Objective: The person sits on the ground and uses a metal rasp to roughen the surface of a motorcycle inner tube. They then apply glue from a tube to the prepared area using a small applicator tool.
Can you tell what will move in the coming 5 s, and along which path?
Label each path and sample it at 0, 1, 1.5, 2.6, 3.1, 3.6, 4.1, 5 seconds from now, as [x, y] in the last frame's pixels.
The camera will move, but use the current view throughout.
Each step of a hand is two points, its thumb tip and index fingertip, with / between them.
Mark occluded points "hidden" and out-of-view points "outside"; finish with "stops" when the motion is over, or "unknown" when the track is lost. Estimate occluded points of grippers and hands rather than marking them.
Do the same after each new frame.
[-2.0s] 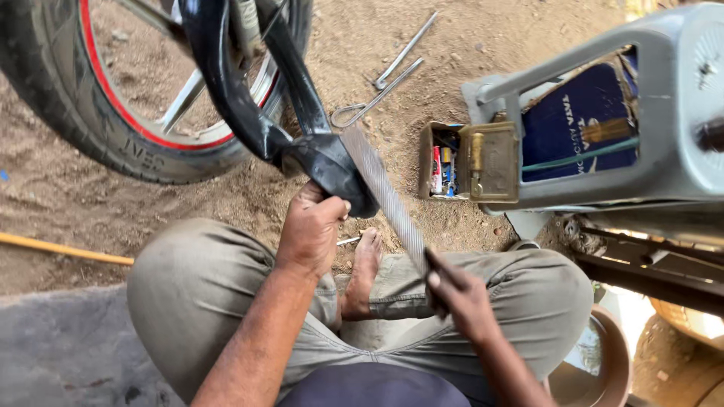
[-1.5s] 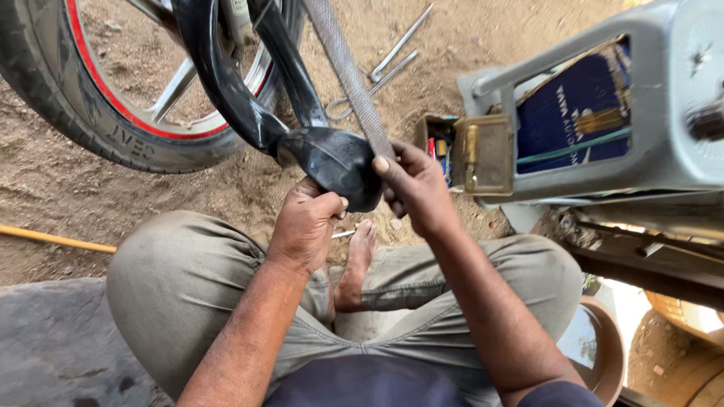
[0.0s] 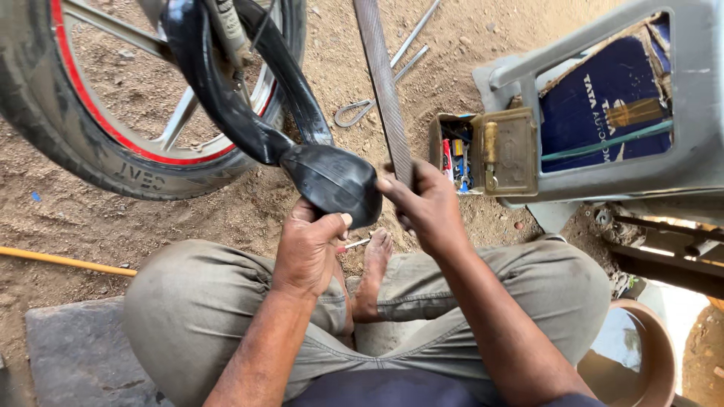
flat metal rasp: [384, 85] [384, 229] [383, 197] [375, 136] [351, 110] [361, 116] [353, 177] [368, 143]
black rubber inner tube: [319, 173] [303, 173] [307, 177] [313, 178] [314, 179] [315, 183] [302, 174] [307, 170]
left hand: [346, 215]/[343, 193] [334, 220]/[332, 194] [338, 220]/[333, 197] [338, 222]/[338, 200] [338, 220]/[335, 206] [350, 225]/[349, 210] [341, 215]/[340, 194] [337, 210]/[330, 188]
right hand: [384, 183]/[386, 175] [424, 300]/[426, 268] [421, 280]/[425, 243] [411, 239]/[414, 206] [378, 210]/[383, 175] [390, 222]/[395, 188] [382, 267]/[387, 232] [411, 242]/[414, 207]

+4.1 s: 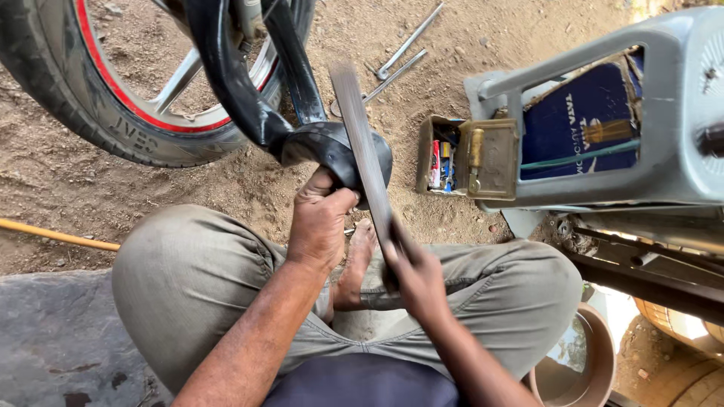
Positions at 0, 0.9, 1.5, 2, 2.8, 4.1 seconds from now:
flat metal rasp: [365, 158] [385, 127] [386, 136] [366, 91] [387, 199] [387, 189]
right hand: [387, 247]/[391, 216] [418, 224]/[421, 193] [419, 229]/[421, 196] [392, 189]/[398, 160] [419, 272]/[422, 241] [415, 268]/[415, 237]

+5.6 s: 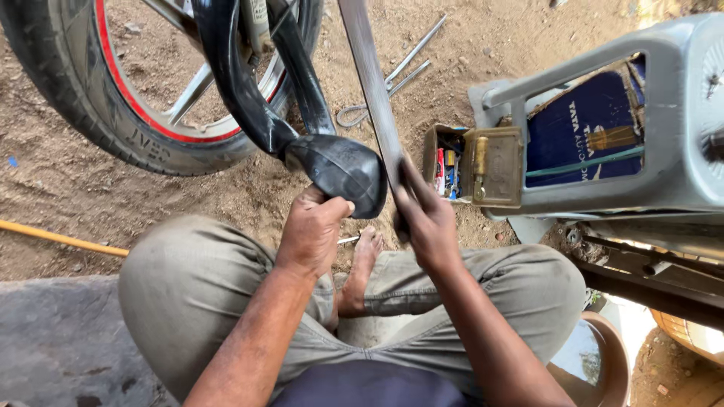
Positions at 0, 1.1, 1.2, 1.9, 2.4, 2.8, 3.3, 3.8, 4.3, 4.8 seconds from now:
flat metal rasp: [377, 96] [344, 97] [364, 92] [380, 163] [374, 91] [345, 120] [384, 192] [409, 193] [595, 51] [427, 105]
black rubber inner tube: [328, 162] [314, 154] [322, 154] [323, 155] [323, 159] [312, 154] [322, 155] [313, 160] [317, 130] [312, 140]
left hand: [350, 203]/[354, 186] [349, 196]/[352, 180] [350, 197]/[353, 178] [349, 200]/[351, 182] [349, 201]/[355, 177] [348, 199]/[350, 183] [349, 201]/[353, 182] [331, 182]/[337, 179] [302, 115]/[320, 123] [294, 122]/[308, 126]
right hand: [400, 193]/[403, 163] [371, 197]/[377, 165] [387, 194]/[394, 164] [409, 244]/[411, 216] [394, 197]/[400, 169] [375, 220]/[379, 189] [414, 269]/[414, 240] [416, 211]/[411, 216] [513, 168]/[469, 147] [394, 202]/[400, 175]

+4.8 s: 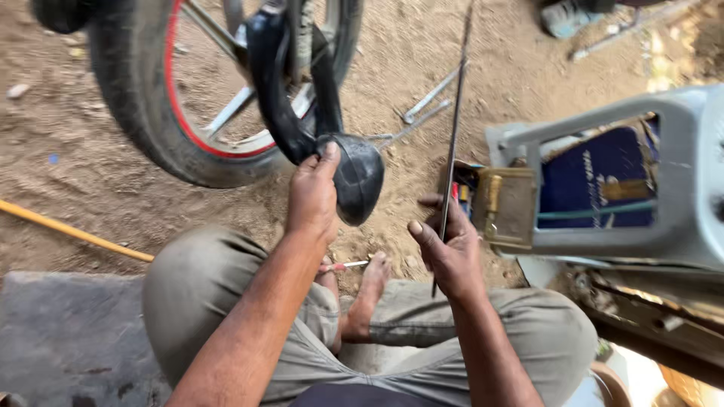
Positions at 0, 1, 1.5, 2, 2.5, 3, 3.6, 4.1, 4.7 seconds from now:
flat metal rasp: [454, 141] [411, 130] [379, 176] [371, 153] [360, 108] [366, 100] [356, 97] [380, 117] [375, 111]
black rubber inner tube: [343, 162] [353, 161] [339, 152] [342, 155] [333, 150] [336, 147] [335, 144] [345, 157] [340, 154]
left hand: [329, 144]/[341, 149] [344, 144]/[358, 155] [349, 149]/[363, 155] [348, 145]/[359, 151] [343, 143]/[355, 152] [350, 146]/[367, 155] [346, 145]/[362, 160] [345, 143]/[356, 173] [347, 146]/[355, 167]
right hand: [415, 227]/[421, 202] [408, 211]/[425, 181] [391, 259]/[400, 230] [380, 243]/[392, 211] [374, 217]/[386, 187] [375, 199]/[391, 167] [375, 199]/[390, 166] [387, 214]/[400, 185] [385, 220]/[396, 192]

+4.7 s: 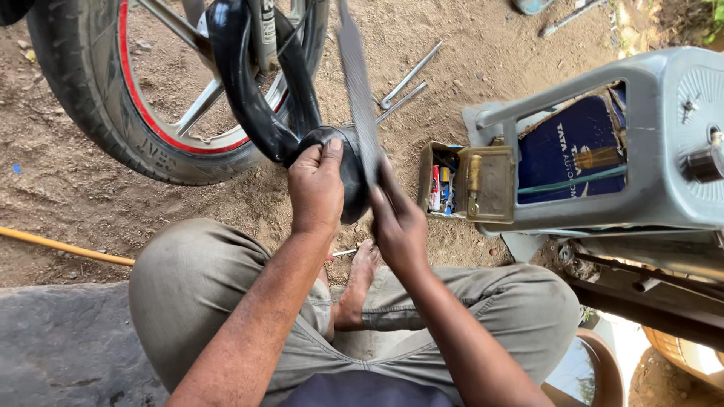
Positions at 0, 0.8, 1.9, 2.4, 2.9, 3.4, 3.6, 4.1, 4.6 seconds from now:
flat metal rasp: [360, 99] [356, 141] [351, 82] [368, 88] [393, 144] [386, 190] [356, 102] [494, 151] [704, 190]
black rubber inner tube: [329, 145] [330, 142] [336, 136] [346, 147] [347, 151] [343, 144] [336, 142] [366, 148] [375, 148]
left hand: [336, 136]/[345, 157] [334, 139]/[348, 145] [335, 136]/[350, 135] [338, 137]/[353, 151] [337, 140]/[354, 148] [337, 138]/[351, 150] [340, 140]/[357, 154] [349, 134]/[360, 140] [358, 134]/[369, 137]
right hand: [378, 208]/[386, 179] [374, 225]/[380, 196] [383, 189]/[389, 157] [395, 193]/[401, 162] [410, 231]/[414, 202] [405, 266]/[410, 238] [378, 207]/[385, 176] [488, 224]/[476, 232] [666, 213]/[669, 216]

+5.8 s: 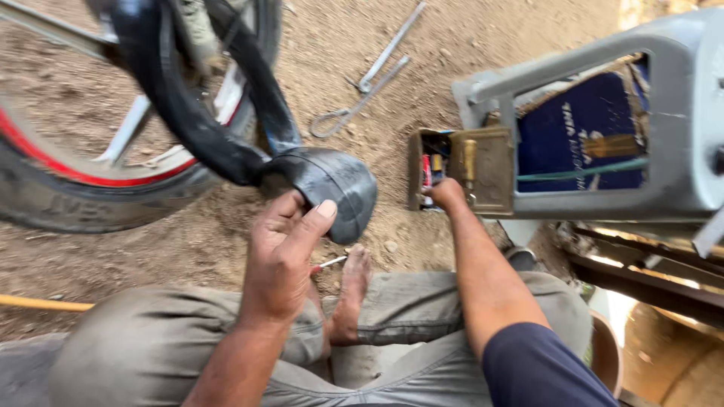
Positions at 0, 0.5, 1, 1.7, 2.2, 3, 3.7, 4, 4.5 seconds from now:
black rubber inner tube: [317, 181] [313, 197] [314, 207] [282, 209] [283, 211] [285, 215] [295, 212] [290, 208] [290, 226]
red and white glue tube: [427, 176] [446, 138] [507, 245] [348, 295] [348, 304] [344, 321] [364, 304] [355, 289] [412, 205]
left hand: [324, 207]/[338, 191] [324, 234]/[329, 199] [290, 242]/[312, 190] [310, 263]/[305, 195] [311, 263]/[305, 199] [306, 266]/[303, 197] [323, 267]/[317, 199] [311, 239]/[308, 198] [292, 244]/[315, 213]
right hand: [418, 192]/[429, 188] [439, 145]/[452, 157] [539, 194]/[535, 168] [424, 233]/[421, 234] [404, 256]/[425, 264] [412, 303]/[408, 278] [388, 223]/[380, 265] [367, 273]/[360, 275] [410, 181]/[415, 184]

